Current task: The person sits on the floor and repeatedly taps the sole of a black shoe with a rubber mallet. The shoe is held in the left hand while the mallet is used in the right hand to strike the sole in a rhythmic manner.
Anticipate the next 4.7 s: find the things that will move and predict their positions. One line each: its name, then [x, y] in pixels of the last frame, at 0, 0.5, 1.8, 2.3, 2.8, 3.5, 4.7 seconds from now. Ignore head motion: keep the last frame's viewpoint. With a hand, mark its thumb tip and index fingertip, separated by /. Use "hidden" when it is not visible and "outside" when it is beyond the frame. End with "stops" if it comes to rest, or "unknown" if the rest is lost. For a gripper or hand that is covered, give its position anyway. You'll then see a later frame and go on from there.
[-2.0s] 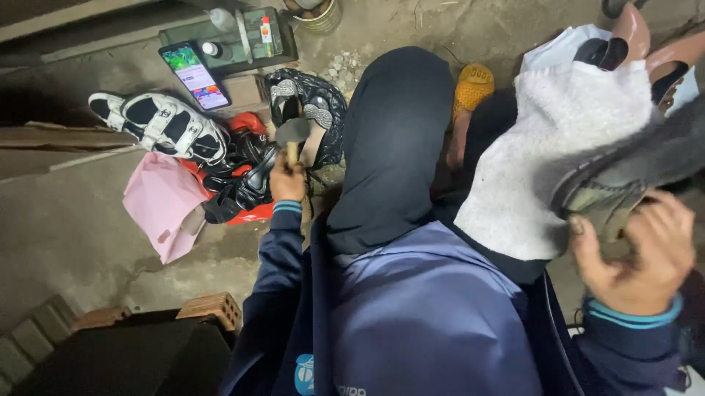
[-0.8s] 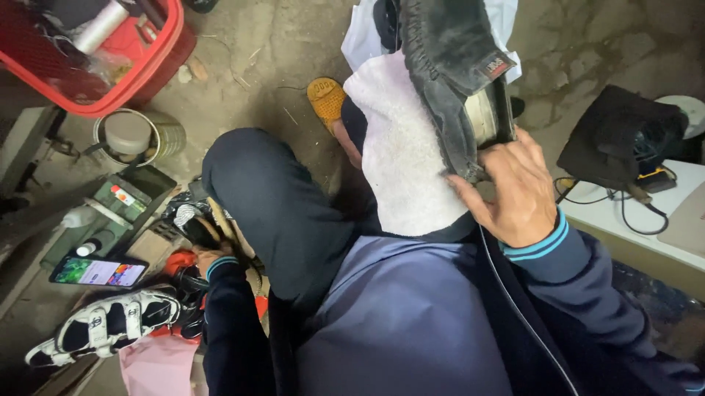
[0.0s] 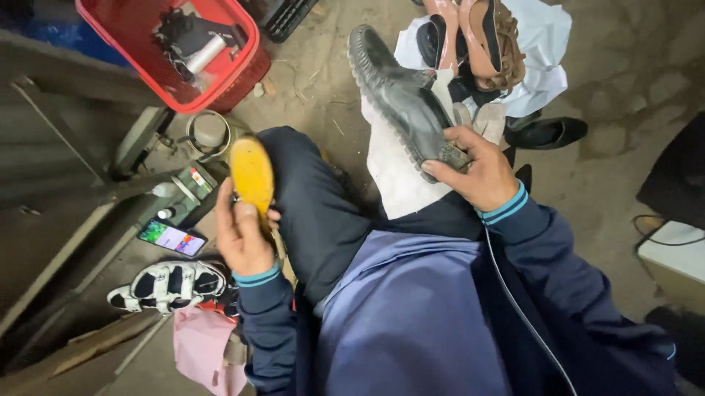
black leather shoe: [405, 105] [430, 97] [428, 80] [442, 79] [442, 85] [457, 87] [460, 91]
rubber mallet with wooden handle: [261, 197] [261, 197] [261, 197] [261, 197] [261, 197] [261, 197] [247, 192]
yellow oval shoe brush: [252, 178] [223, 169] hidden hidden hidden hidden hidden
left hand: [245, 210]/[222, 187] [247, 192]/[216, 182] unknown
right hand: [430, 166]/[447, 132] [442, 147]/[454, 122] [448, 127]/[453, 120] [461, 130]/[470, 106] [457, 132]/[453, 118] [475, 133]/[473, 110] [470, 143]/[493, 145]

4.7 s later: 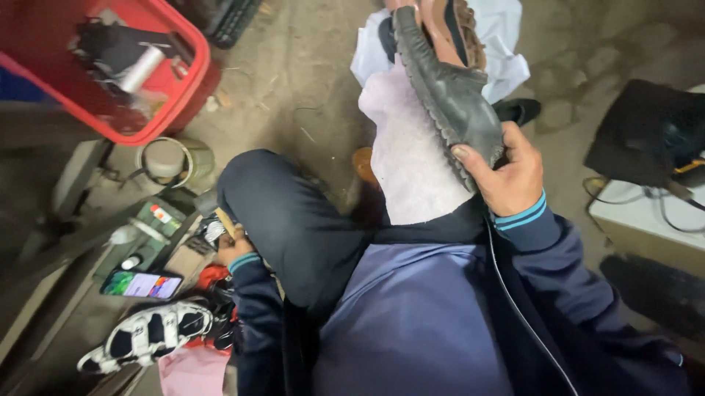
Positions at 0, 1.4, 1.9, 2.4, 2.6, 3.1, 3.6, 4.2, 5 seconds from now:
black leather shoe: [448, 97] [386, 120] [422, 132] [428, 138] [438, 135] [430, 141] [426, 142] [397, 122] [397, 130]
rubber mallet with wooden handle: [216, 212] [378, 165] [411, 152] [362, 141] [350, 130] [357, 106] [367, 80] [356, 63] [388, 102]
left hand: [233, 228]/[233, 232] [377, 195]/[378, 190] [404, 173]/[402, 168] [380, 159]/[382, 154] [372, 152]/[376, 176] [368, 127]/[373, 133] [368, 94]/[373, 87] [385, 94]/[378, 82] [408, 129]/[413, 131]
right hand: [465, 149]/[486, 149] [428, 123]/[434, 100] [461, 129]/[456, 120] [472, 127]/[459, 132] [478, 122]/[465, 128] [480, 127]/[466, 126] [469, 119]/[457, 122] [430, 94]/[424, 104] [406, 93]/[403, 98]

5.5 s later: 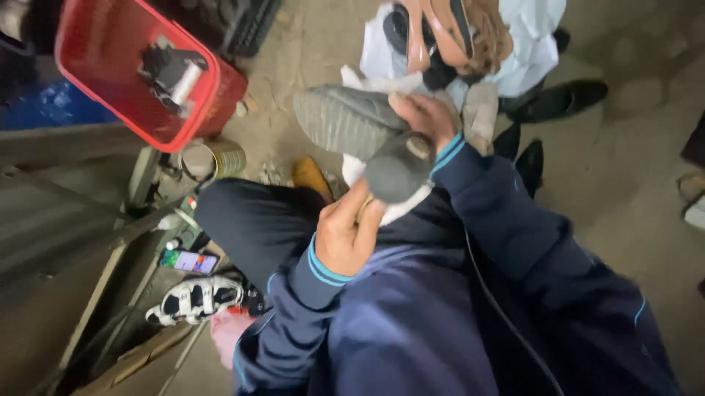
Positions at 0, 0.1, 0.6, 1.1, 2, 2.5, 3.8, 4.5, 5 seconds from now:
black leather shoe: [358, 123] [359, 121] [365, 115] [373, 104] [398, 116] [395, 115] [427, 141] [437, 155] [432, 145]
rubber mallet with wooden handle: [394, 176] [398, 185] [421, 226] [421, 207] [372, 151] [384, 144] [372, 120] [395, 137] [354, 113]
left hand: [385, 195]/[381, 169] [386, 199]/[384, 175] [394, 224]/[397, 196] [395, 214]/[397, 189] [353, 180]/[354, 174] [368, 178]/[358, 152] [367, 150]/[357, 124] [382, 162]/[372, 138] [346, 143]/[340, 121]
right hand: [397, 95]/[402, 108] [400, 95]/[405, 108] [406, 91]/[411, 96] [417, 85]/[420, 83] [440, 101]/[435, 92] [415, 153]/[428, 104] [453, 170]/[457, 127] [473, 173]/[472, 135] [477, 170]/[475, 133]

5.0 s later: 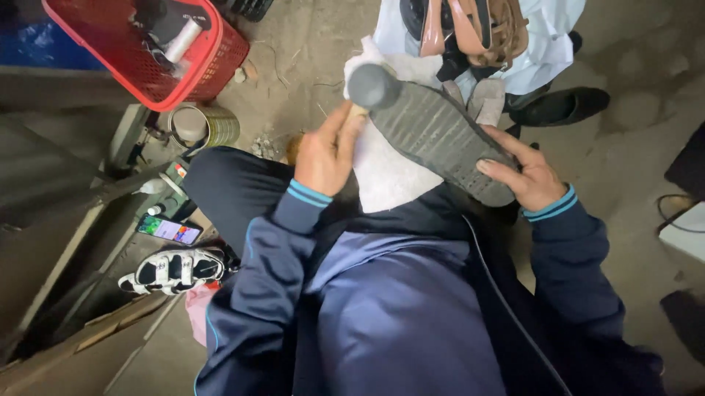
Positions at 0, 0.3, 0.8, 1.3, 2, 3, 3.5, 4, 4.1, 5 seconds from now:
black leather shoe: [441, 139] [446, 143] [442, 144] [444, 140] [445, 138] [405, 75] [405, 69] [387, 51] [387, 58] [435, 52]
rubber mallet with wooden handle: [369, 93] [381, 91] [384, 82] [367, 68] [324, 108] [351, 108] [368, 111] [367, 113] [357, 119] [376, 148]
left hand: [358, 124]/[353, 101] [366, 118]/[362, 96] [369, 106]/[365, 82] [352, 97]/[352, 76] [334, 142]/[345, 131] [348, 138]/[351, 135] [359, 141]/[362, 133] [353, 143]/[354, 145] [352, 148]/[352, 145] [367, 173]/[367, 155]
right hand: [483, 169]/[484, 132] [481, 170]/[483, 134] [477, 168]/[480, 132] [480, 166]/[483, 134] [479, 172]/[483, 144] [433, 101]/[447, 73] [431, 99]/[450, 71] [421, 78]/[429, 48] [422, 77]/[430, 46] [429, 33]/outside

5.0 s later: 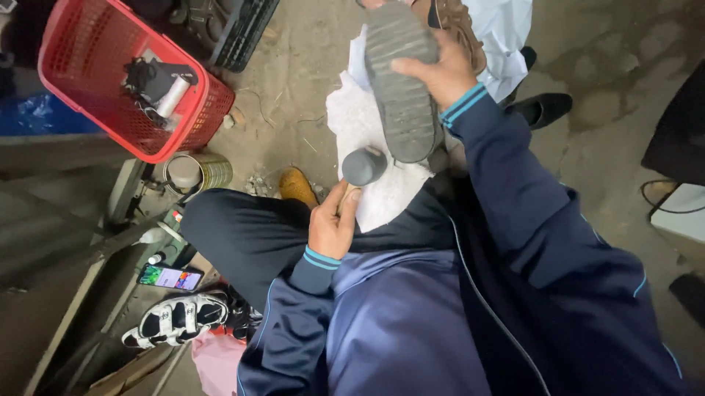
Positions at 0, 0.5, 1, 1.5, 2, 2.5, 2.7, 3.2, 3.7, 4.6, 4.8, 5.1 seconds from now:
black leather shoe: [402, 82] [389, 82] [389, 80] [387, 74] [385, 80] [408, 75] [404, 87] [403, 102] [400, 92] [399, 123] [389, 127] [368, 115]
rubber mallet with wooden handle: [360, 173] [354, 137] [355, 159] [340, 154] [348, 159] [350, 134] [324, 143] [352, 159] [326, 140] [361, 163] [357, 163] [311, 138]
left hand: [355, 197]/[353, 180] [335, 161]/[336, 158] [347, 183]/[347, 193] [337, 184]/[337, 194] [345, 183]/[339, 166] [333, 166]/[331, 163] [326, 176]/[325, 167] [344, 179]/[336, 162] [329, 173]/[318, 148] [355, 183]/[343, 161] [350, 185]/[338, 162] [318, 170]/[313, 153]
right hand: [394, 67]/[414, 30] [388, 65]/[417, 32] [386, 53]/[418, 17] [391, 54]/[437, 27] [397, 57]/[436, 38] [401, 82]/[412, 70] [395, 89]/[414, 81] [407, 87]/[427, 81] [450, 72]/[449, 57] [433, 102]/[464, 47] [401, 120]/[404, 79] [380, 121]/[395, 93]

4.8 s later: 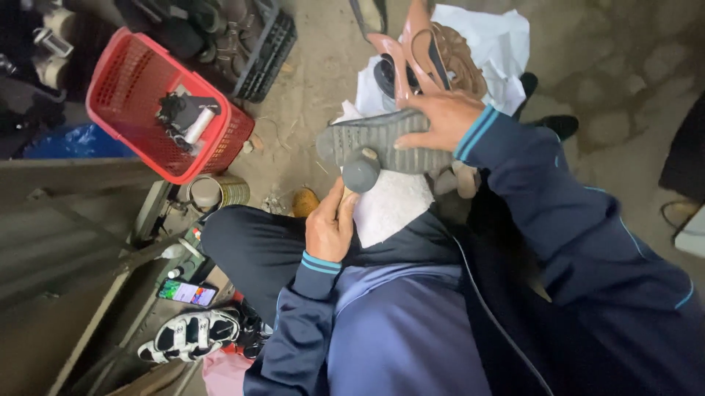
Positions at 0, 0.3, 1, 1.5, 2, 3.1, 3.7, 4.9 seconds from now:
black leather shoe: [386, 143] [368, 133] [375, 136] [374, 109] [376, 105] [381, 101] [383, 100] [399, 95]
rubber mallet with wooden handle: [358, 177] [314, 154] [346, 164] [333, 156] [332, 164] [337, 166] [364, 172] [360, 172]
left hand: [351, 197]/[340, 177] [320, 184]/[317, 168] [338, 187]/[331, 171] [332, 178]/[328, 162] [338, 188]/[333, 173] [340, 187]/[335, 173] [352, 201]/[350, 197] [349, 200]/[350, 191]
right hand: [396, 136]/[399, 99] [378, 138]/[392, 113] [383, 141]/[404, 127] [379, 114]/[402, 109] [383, 114]/[405, 111] [383, 114]/[416, 108] [387, 118]/[409, 118] [402, 88]/[428, 74]

